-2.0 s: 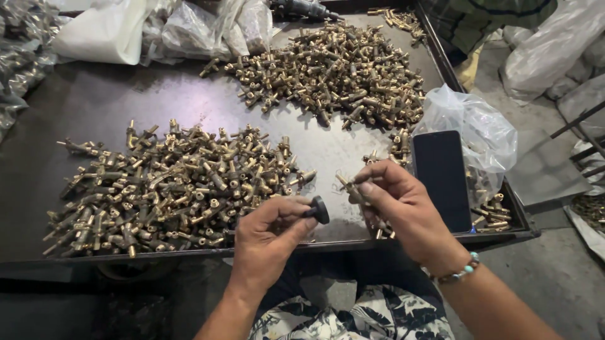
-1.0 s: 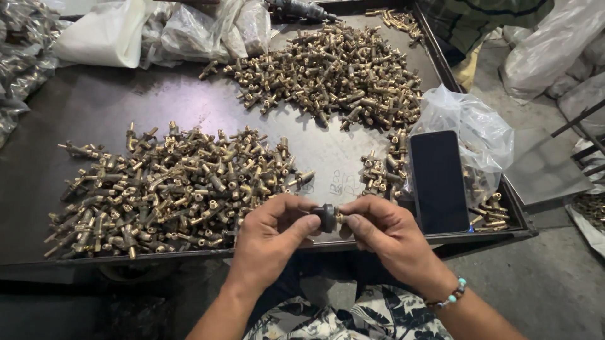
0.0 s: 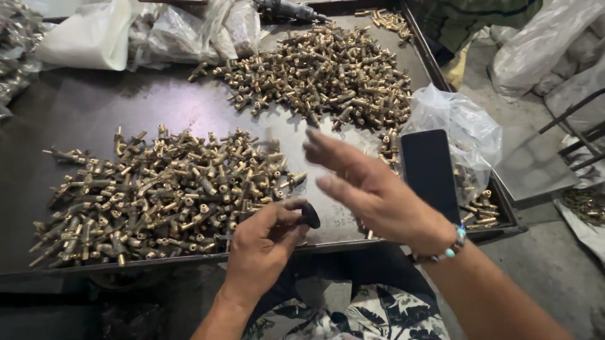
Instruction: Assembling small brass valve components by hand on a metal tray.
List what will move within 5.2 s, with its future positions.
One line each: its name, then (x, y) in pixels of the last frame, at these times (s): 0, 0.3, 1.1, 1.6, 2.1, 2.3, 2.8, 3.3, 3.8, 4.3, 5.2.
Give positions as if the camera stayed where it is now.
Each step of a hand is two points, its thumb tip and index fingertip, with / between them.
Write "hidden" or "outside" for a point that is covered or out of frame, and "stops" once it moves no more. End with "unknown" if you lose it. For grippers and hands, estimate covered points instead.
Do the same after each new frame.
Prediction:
black round knob tool: (309, 215) (314, 222) (314, 223) (310, 219) (312, 211) (309, 207) (308, 205) (306, 216) (324, 251) (335, 278) (320, 229)
small brass valve: hidden hidden (339, 196) (349, 199) (328, 213) (325, 212) (328, 208) (335, 207) (341, 250) (351, 267) (335, 228)
left hand: (302, 230)/(296, 220) (307, 233)/(302, 214) (310, 232)/(303, 219) (305, 232)/(301, 222) (304, 223)/(301, 213) (302, 217)/(299, 209) (302, 217)/(297, 207) (299, 227)/(294, 216) (311, 261)/(309, 246) (321, 289)/(320, 273) (310, 240)/(306, 228)
right hand: (329, 171)/(319, 140) (348, 172)/(343, 145) (333, 202)/(324, 189) (357, 195)/(351, 172) (341, 194)/(336, 194) (335, 199)/(331, 193) (339, 215)/(330, 190) (340, 222)/(340, 209) (352, 261)/(346, 244) (359, 280)/(352, 262) (343, 227)/(336, 230)

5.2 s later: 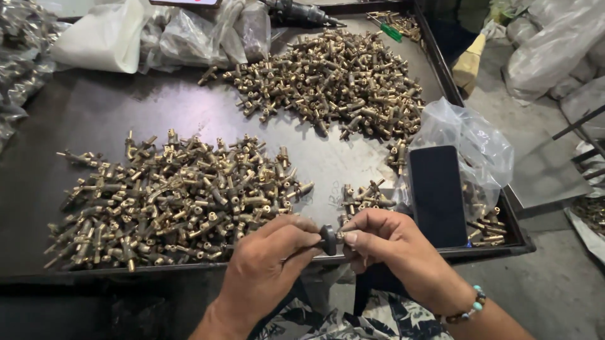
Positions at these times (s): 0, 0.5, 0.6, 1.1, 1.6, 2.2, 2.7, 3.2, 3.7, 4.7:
black round knob tool: (327, 240) (302, 227) (309, 233) (313, 234) (322, 221) (335, 231) (342, 235) (322, 227) (322, 229) (337, 227)
small brass valve: (342, 236) (347, 186) (278, 176) hidden hidden hidden hidden hidden hidden hidden
small brass valve: hidden hidden hidden (343, 189) (349, 212) (349, 232) (355, 232) (316, 163) hidden hidden
left hand: (316, 250)/(312, 238) (295, 242)/(289, 230) (300, 245)/(297, 230) (305, 245)/(300, 235) (313, 234)/(310, 223) (323, 236)/(322, 224) (328, 244)/(327, 232) (314, 239)/(308, 231) (313, 239)/(308, 228) (328, 237)/(326, 224)
right hand: (351, 236)/(343, 238) (344, 188)/(338, 181) (328, 180)/(321, 159) (339, 198)/(345, 185) (367, 206)/(360, 205) (360, 241)/(355, 227) (367, 234)/(359, 227) (358, 186)/(356, 152) (347, 235)/(339, 224) (365, 228)/(354, 232)

